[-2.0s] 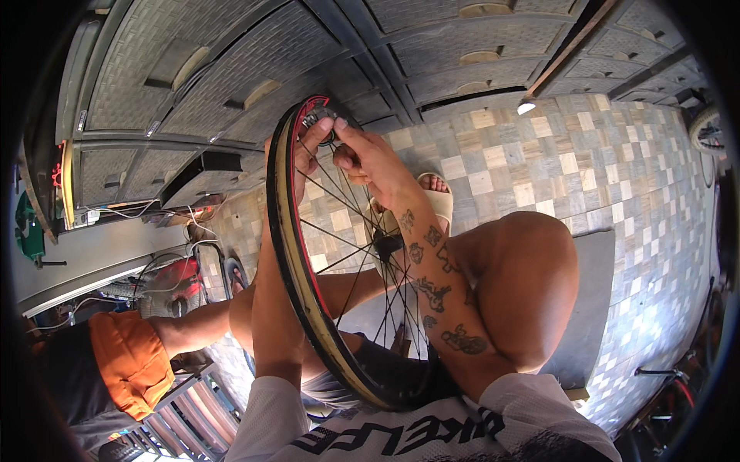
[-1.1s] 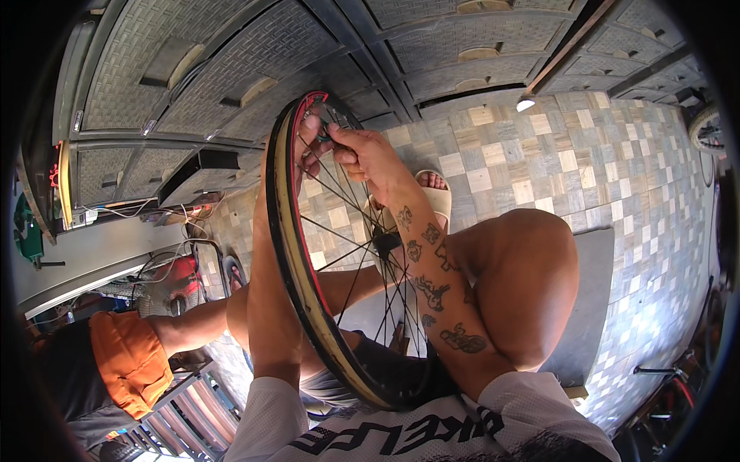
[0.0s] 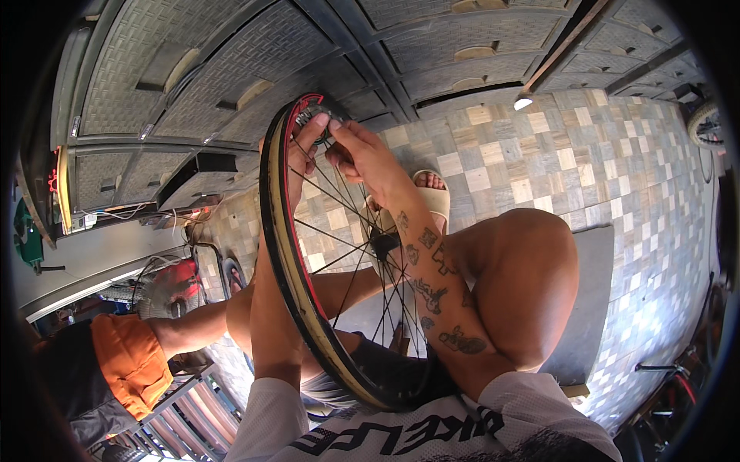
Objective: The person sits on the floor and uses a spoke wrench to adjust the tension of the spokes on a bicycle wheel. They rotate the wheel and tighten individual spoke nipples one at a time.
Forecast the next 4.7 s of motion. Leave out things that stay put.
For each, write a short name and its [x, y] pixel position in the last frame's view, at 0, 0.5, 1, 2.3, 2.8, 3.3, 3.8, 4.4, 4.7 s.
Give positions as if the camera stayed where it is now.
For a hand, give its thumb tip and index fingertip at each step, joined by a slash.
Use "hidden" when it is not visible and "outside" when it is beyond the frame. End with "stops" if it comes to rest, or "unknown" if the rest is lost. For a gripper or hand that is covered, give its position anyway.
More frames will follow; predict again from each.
black and red spoked bicycle wheel: [365, 246] [362, 245] [354, 258] [350, 258] [346, 251] [347, 253] [350, 239] [356, 251] [360, 255]
small teal spoke wrench: [327, 131] [329, 138] [299, 171] [314, 167] [314, 165] [312, 170] [316, 175] [324, 176] [316, 172]
left hand: [321, 123]/[312, 127] [289, 138]/[284, 135] [297, 183]/[295, 179] [295, 169]/[293, 162] [299, 165]/[292, 158] [292, 175]/[288, 159] [293, 192]/[301, 164] [326, 164]/[313, 153] [314, 163]/[305, 146]
right hand: [332, 125]/[326, 141] [330, 128]/[334, 129] [303, 171]/[302, 168] [328, 169]/[316, 158] [329, 170]/[324, 167] [323, 172]/[319, 166] [332, 172]/[315, 189] [325, 166]/[316, 196] [327, 161]/[326, 189]

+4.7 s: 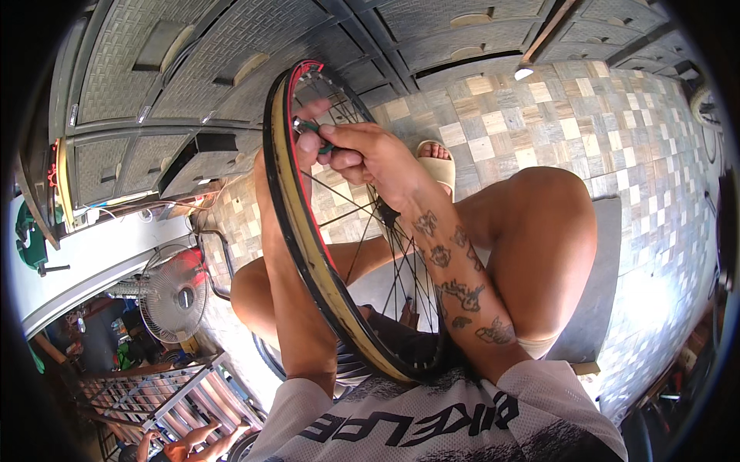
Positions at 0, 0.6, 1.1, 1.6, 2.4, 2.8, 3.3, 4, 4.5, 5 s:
black and red spoked bicycle wheel: [365, 217] [373, 224] [383, 230] [352, 259] [368, 242] [368, 242] [374, 236] [374, 233] [372, 233] [368, 237]
small teal spoke wrench: [317, 136] [321, 128] [345, 125] [342, 116] [369, 103] [368, 102] [380, 92] [389, 85] [382, 89] [379, 92]
left hand: [314, 125]/[305, 111] [320, 121]/[315, 112] [329, 122]/[326, 105] [329, 125]/[348, 110] [347, 100]/[387, 103] [363, 104]/[375, 100] [391, 90]/[378, 85] [398, 89]/[402, 96] [386, 95]/[390, 91] [374, 99]/[378, 88]
right hand: [328, 125]/[328, 153] [332, 120]/[327, 149] [344, 113]/[338, 135] [402, 322]/[424, 223] [433, 319]/[467, 205] [424, 320]/[477, 202] [452, 316]/[475, 203] [447, 316]/[480, 203] [445, 317]/[475, 204] [425, 321]/[480, 200]

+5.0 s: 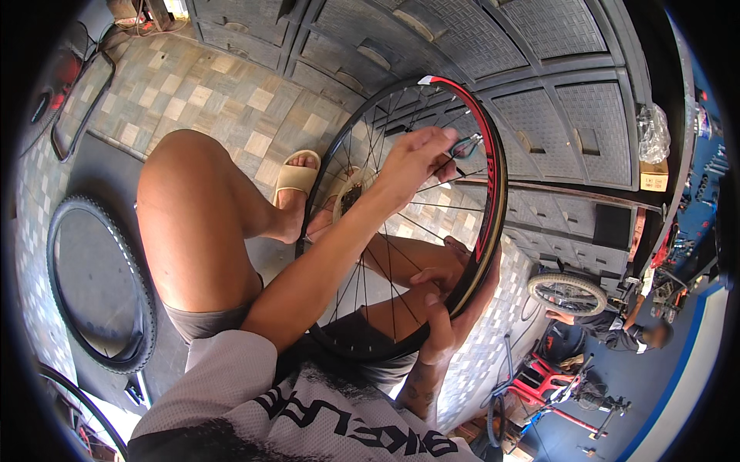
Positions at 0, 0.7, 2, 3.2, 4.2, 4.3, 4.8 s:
black and red spoked bicycle wheel: [388, 214] [391, 214] [390, 224] [398, 224] [397, 230] [401, 225] [404, 225]
left hand: [465, 149]/[457, 141] [470, 154]/[464, 149] [457, 141]/[453, 138] [475, 155]/[477, 152] [464, 158]/[455, 144] [469, 147]/[459, 130] [477, 146]/[463, 145]
right hand: [429, 298]/[495, 244] [429, 301]/[497, 244] [475, 240]/[487, 187] [472, 248]/[485, 196] [469, 245]/[480, 196] [469, 242]/[482, 190] [468, 239]/[480, 189]

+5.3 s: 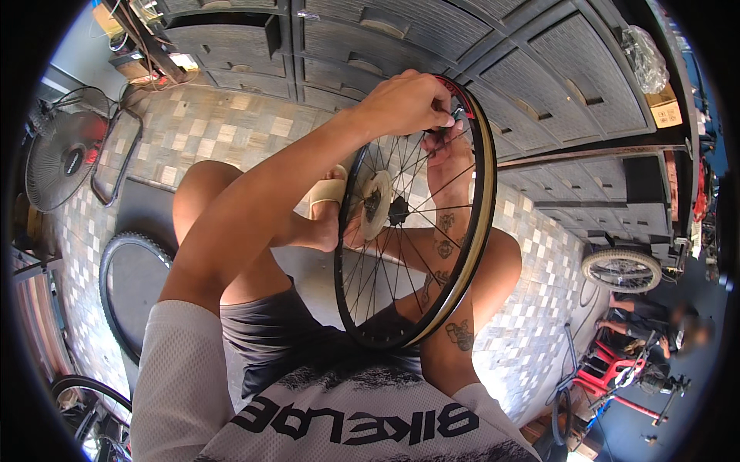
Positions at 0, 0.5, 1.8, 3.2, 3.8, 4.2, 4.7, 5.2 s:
black and red spoked bicycle wheel: [402, 211] [402, 210] [400, 208] [396, 203] stops
small teal spoke wrench: [453, 113] [451, 116] [450, 116] [444, 102] [444, 105] [445, 102] [450, 104] [444, 94]
left hand: [447, 120]/[437, 109] [461, 128]/[447, 117] [460, 125]/[441, 115] [449, 97]/[448, 112] [443, 96]/[441, 109] [448, 99]/[444, 108] [451, 103]/[451, 105] [435, 102]/[428, 91]
right hand: [463, 124]/[443, 119] [453, 123]/[440, 122] [450, 127]/[438, 133] [455, 233]/[502, 165] [457, 239]/[503, 167] stops

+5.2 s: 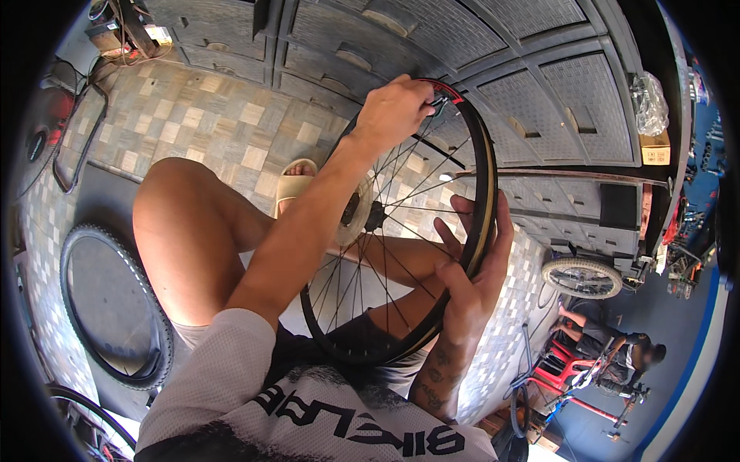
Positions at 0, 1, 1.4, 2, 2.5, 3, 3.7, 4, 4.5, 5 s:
small teal spoke wrench: [437, 102] [455, 152] [457, 151] [461, 145] [455, 141] [459, 145] [455, 148] [456, 147] stops
left hand: [426, 108]/[421, 96] [455, 147]/[453, 144] [463, 147]/[463, 144] [465, 139]/[471, 142] [466, 152]/[454, 148] [457, 147]/[459, 161] [455, 140]/[462, 153] [458, 146]/[460, 150] [453, 133]/[464, 157] [458, 152]/[442, 140]

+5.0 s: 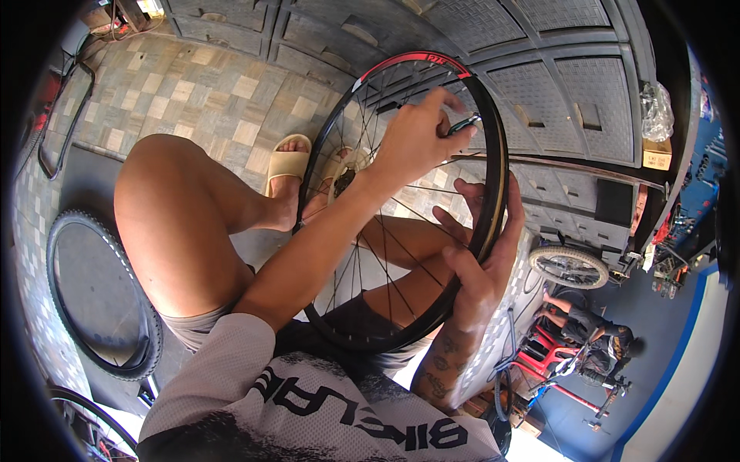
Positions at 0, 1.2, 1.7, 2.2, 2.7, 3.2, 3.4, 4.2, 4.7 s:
small teal spoke wrench: [461, 126] [442, 96] [437, 100] [437, 98] [441, 91] [441, 89] [442, 92] [456, 121] [450, 100]
left hand: [468, 136]/[451, 123] [456, 102]/[444, 108] [444, 93]/[437, 96] [435, 82]/[438, 92] [451, 90]/[441, 99] [449, 97]/[443, 101] [442, 89]/[440, 95] [454, 128]/[447, 124] [443, 103]/[441, 97]
right hand: [457, 250]/[507, 178] [441, 257]/[465, 195] [437, 250]/[463, 191] [437, 251]/[464, 189] [437, 252]/[462, 189] [436, 253]/[462, 191] [437, 252]/[463, 190] [443, 275]/[482, 217] [462, 226]/[488, 164]

